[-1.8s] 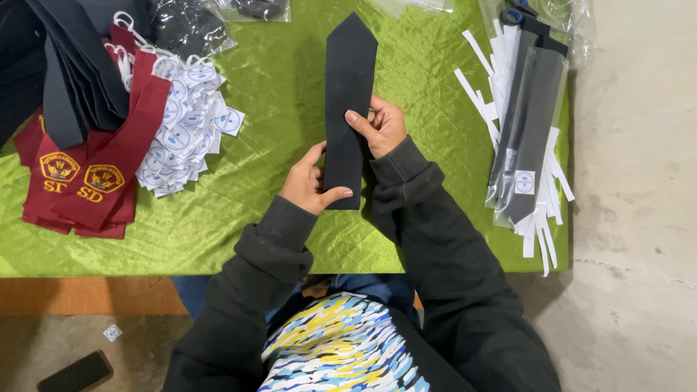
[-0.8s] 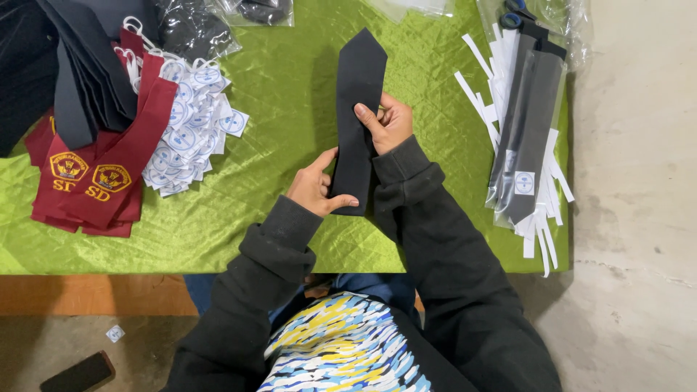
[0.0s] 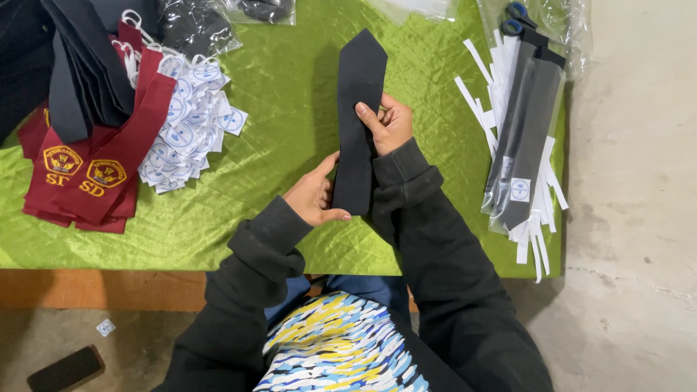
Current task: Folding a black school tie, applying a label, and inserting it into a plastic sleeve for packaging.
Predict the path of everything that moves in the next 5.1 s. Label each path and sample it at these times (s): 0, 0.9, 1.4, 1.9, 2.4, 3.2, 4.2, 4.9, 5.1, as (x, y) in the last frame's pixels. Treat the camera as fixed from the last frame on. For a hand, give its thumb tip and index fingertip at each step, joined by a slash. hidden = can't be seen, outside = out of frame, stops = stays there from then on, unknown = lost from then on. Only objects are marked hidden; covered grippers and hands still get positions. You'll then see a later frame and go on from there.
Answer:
black necktie: (357, 124) (353, 126) (356, 125) (343, 128) (331, 120) (339, 140) stops
white square label with blue logo: hidden hidden hidden hidden hidden hidden (338, 95) (344, 117) (344, 125)
left hand: (352, 219)/(349, 150) (354, 212)/(351, 147) (350, 210)/(347, 152) (351, 146)/(348, 133) (338, 124)/(335, 109) (220, 84)/(208, 71) (333, 91)/(324, 72) (316, 80)/(318, 89) (336, 114)/(317, 96)
right hand: (360, 103)/(363, 92) (355, 108)/(356, 95) (361, 105)/(359, 99) (341, 112)/(340, 101) (342, 119)/(349, 82) (347, 127)/(358, 86) (351, 125)/(372, 73) (352, 114)/(351, 115) (355, 114)/(349, 118)

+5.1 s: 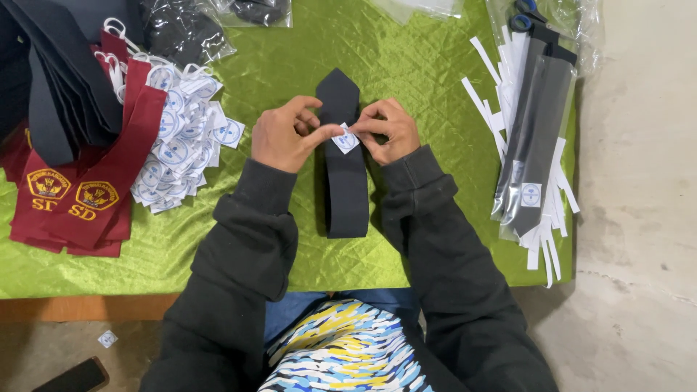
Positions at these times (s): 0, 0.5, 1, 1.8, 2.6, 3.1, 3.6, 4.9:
clear plastic sleeve: hidden hidden hidden hidden outside outside (328, 11) (295, 24)
left hand: (337, 127)/(316, 108) (332, 155)/(329, 109) (334, 156)/(348, 121) (339, 146)/(337, 131) (304, 94)/(309, 92) (305, 86)/(306, 93) (335, 86)/(326, 44) (324, 82)/(327, 60)
right hand: (356, 125)/(350, 131) (359, 125)/(349, 125) (352, 134)/(358, 135) (385, 93)/(383, 88) (397, 25)/(404, 27) (390, 48)/(389, 40) (347, 75)/(348, 63) (346, 137)/(348, 117)

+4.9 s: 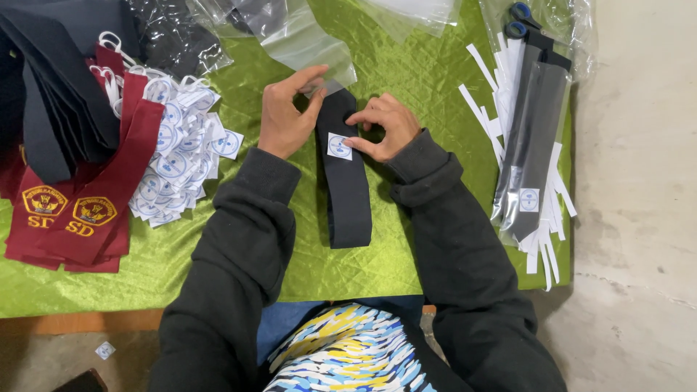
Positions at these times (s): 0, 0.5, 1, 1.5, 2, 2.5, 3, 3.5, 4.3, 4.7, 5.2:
clear plastic sleeve: (294, 33) (296, 33) (283, 28) (291, 24) (301, 33) (308, 34) (317, 31) (322, 32) (327, 33) stops
left hand: (323, 90)/(326, 68) (323, 91)/(328, 69) (304, 72)/(308, 58) (315, 69)/(309, 57) (319, 69)/(315, 63) (326, 72)/(319, 60) (315, 72)/(311, 52) (313, 72)/(299, 63) (302, 77)/(305, 80) stops
right hand: (345, 143)/(347, 123) (348, 139)/(345, 125) (368, 91)/(364, 88) (364, 59)/(363, 64) (346, 71)/(346, 56) (339, 73)/(343, 71) (329, 85)/(340, 59) (344, 73)/(357, 82) (337, 85)/(354, 85) (358, 78)/(369, 93) (347, 130)/(360, 110)

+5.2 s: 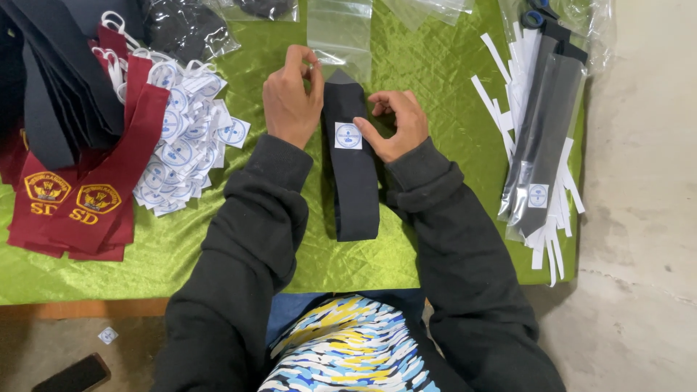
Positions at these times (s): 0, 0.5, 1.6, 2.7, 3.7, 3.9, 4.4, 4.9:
white square label with blue logo: (348, 135) (347, 140) (347, 141) (349, 140) (348, 142) (348, 143) (347, 139) (344, 148)
right hand: (356, 121)/(370, 101) (344, 142)/(377, 114) (348, 155)/(379, 133) (347, 153)/(376, 142) (346, 157)/(361, 96) (346, 154)/(364, 94) (349, 142)/(365, 93) (348, 146)/(359, 110)

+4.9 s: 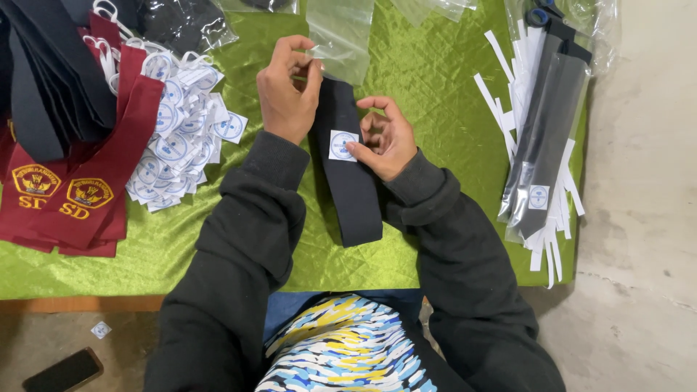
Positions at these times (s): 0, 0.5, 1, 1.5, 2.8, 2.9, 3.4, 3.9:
black necktie: (347, 159) (356, 156) (367, 141) (359, 137) stops
white square label with blue logo: (343, 146) (355, 151) (369, 127) (359, 122) (355, 122) (356, 121) (363, 118) (363, 118)
clear plastic sleeve: (340, 22) (342, 21) (344, 20) (356, 21) (344, 21) (343, 20) (347, 25) (366, 26)
left hand: (312, 60)/(313, 49) (320, 58)/(309, 46) (325, 68)/(320, 50) (327, 89)/(314, 47) (331, 92)/(332, 66) (333, 93)/(334, 66) (335, 133)/(342, 76) (331, 110)/(350, 87)
right hand: (347, 143)/(360, 107) (357, 145)/(359, 112) (369, 129)/(372, 89) (366, 123)/(394, 77) (358, 123)/(390, 77) (359, 122)/(390, 76) (363, 120)/(379, 89) (360, 120)/(374, 95)

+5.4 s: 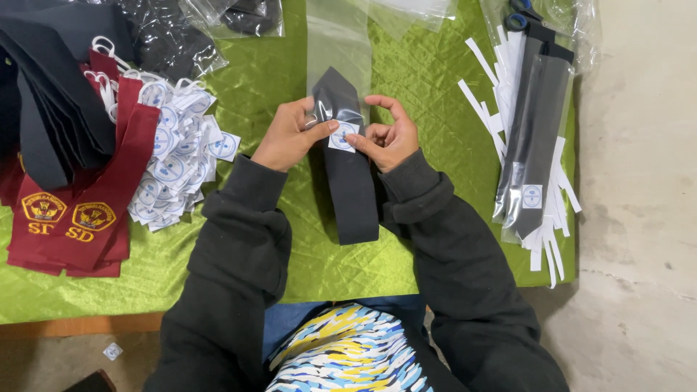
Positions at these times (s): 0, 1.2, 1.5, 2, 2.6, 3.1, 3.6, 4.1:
white square label with blue logo: (343, 135) (351, 128) (351, 131) (353, 128) (342, 130) (344, 134) (349, 145) (349, 152)
clear plastic sleeve: (339, 46) (343, 45) (344, 46) (324, 41) (320, 39) (324, 47) (313, 47) (316, 51)
left hand: (337, 122)/(339, 106) (325, 120)/(335, 105) (321, 124)/(335, 108) (338, 137)/(350, 132) (343, 138)/(334, 131) (341, 141)/(339, 127) (343, 162)/(338, 141) (341, 133)/(332, 114)
right hand: (348, 136)/(369, 98) (355, 127)/(360, 122) (354, 129)/(361, 124) (354, 127)/(366, 114) (354, 130)/(370, 105) (362, 161)/(383, 157) (363, 156)/(391, 166) (363, 159)/(390, 168)

